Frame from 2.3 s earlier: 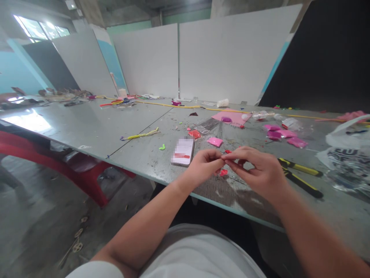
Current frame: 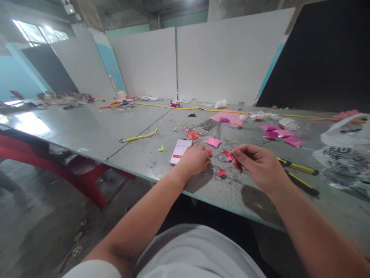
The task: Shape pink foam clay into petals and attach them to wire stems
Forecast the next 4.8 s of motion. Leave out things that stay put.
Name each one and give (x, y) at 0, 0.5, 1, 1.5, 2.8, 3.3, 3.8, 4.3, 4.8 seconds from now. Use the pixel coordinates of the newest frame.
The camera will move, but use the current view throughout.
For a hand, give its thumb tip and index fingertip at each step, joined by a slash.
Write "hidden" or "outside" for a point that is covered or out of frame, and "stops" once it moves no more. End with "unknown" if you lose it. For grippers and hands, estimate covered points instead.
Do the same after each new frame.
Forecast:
thin wire stem: (231, 154) (232, 152) (236, 149) (224, 157) (220, 162) stops
small pink clay petal: hidden hidden (222, 162) (215, 157) (216, 163) stops
left hand: (209, 161)/(208, 161) (210, 158)/(208, 161) (223, 162)/(223, 165) (217, 157)/(216, 160) (214, 165)/(216, 165) (213, 162)/(214, 164) stops
right hand: (232, 150)/(231, 157) (236, 148)/(235, 154) (242, 145)/(241, 152) (226, 155)/(226, 158) (223, 165)/(224, 165) (223, 163)/(221, 160) (223, 164)/(222, 161) stops

